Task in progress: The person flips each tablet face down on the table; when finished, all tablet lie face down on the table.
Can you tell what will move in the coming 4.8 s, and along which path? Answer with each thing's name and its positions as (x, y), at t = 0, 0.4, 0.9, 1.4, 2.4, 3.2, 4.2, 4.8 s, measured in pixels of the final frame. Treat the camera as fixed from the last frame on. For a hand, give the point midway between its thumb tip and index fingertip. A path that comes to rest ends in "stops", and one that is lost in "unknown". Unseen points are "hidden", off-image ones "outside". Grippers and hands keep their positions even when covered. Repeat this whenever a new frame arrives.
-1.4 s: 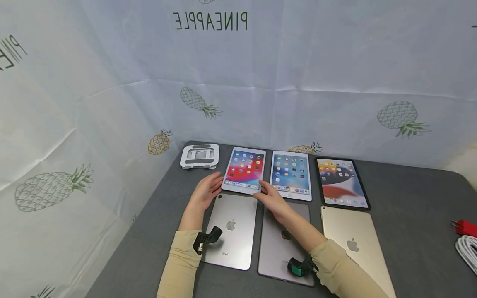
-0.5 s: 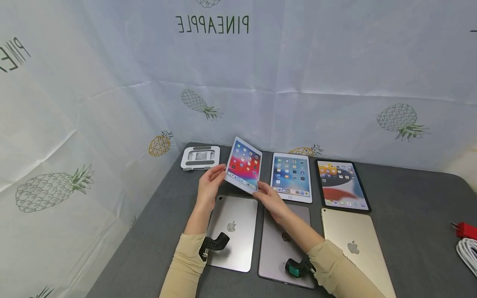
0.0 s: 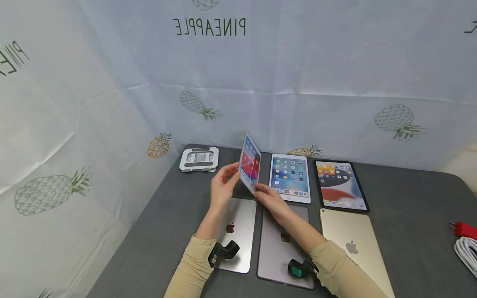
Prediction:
white and gold tablet with red-blue wallpaper: (250, 163) (254, 162) (258, 162) (263, 162) (270, 164) (260, 169) (245, 171) (244, 172)
left hand: (238, 169) (248, 169) (255, 170) (263, 178) (262, 188) (248, 188) (230, 186) (229, 188)
right hand: (255, 190) (257, 185) (260, 166) (266, 162) (283, 165) (277, 176) (262, 183) (259, 185)

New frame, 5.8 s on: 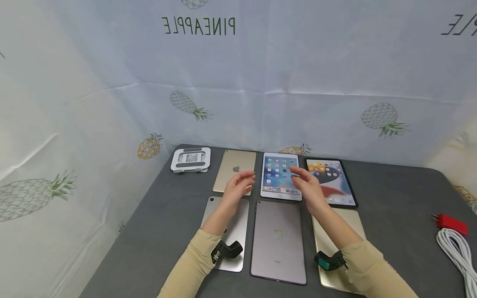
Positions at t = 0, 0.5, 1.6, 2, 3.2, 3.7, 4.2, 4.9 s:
white and gold tablet with light blue wallpaper: (281, 175) (281, 175) (280, 174) (275, 170) (270, 165) (274, 164) stops
left hand: (253, 177) (260, 185) (261, 186) (258, 180) (261, 171) (270, 170) (272, 170) (274, 173)
right hand: (292, 174) (302, 184) (299, 190) (292, 189) (277, 189) (278, 188) (279, 176) (280, 164)

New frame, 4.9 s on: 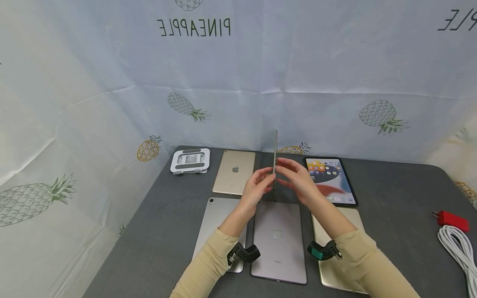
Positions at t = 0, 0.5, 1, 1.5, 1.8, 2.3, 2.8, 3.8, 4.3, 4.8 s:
white and gold tablet with light blue wallpaper: (275, 164) (279, 164) (285, 166) (291, 169) (289, 170) (281, 174) stops
left hand: (273, 173) (276, 179) (279, 191) (280, 192) (277, 191) (267, 190) (265, 190) (278, 193) (303, 196) (314, 197)
right hand: (278, 163) (281, 163) (296, 163) (308, 168) (310, 174) (302, 182) (299, 184) (302, 185) (327, 189) (354, 193)

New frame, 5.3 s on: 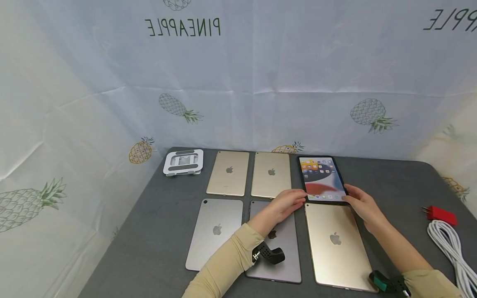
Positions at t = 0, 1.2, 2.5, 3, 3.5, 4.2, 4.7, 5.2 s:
dark gray tablet with black bezel: (322, 178) (315, 173) (311, 165) (311, 165) (315, 165) (326, 168) (328, 172) (324, 175)
left hand: (308, 195) (300, 185) (315, 169) (316, 169) (320, 182) (314, 190) (312, 190) (308, 190)
right hand: (348, 192) (337, 191) (319, 180) (319, 160) (324, 158) (346, 163) (351, 170) (348, 180)

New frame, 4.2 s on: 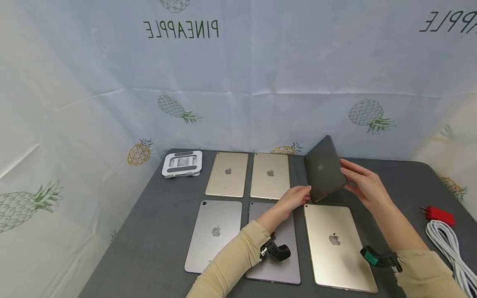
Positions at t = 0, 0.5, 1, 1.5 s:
right hand: (344, 164) (350, 170) (347, 180) (347, 186)

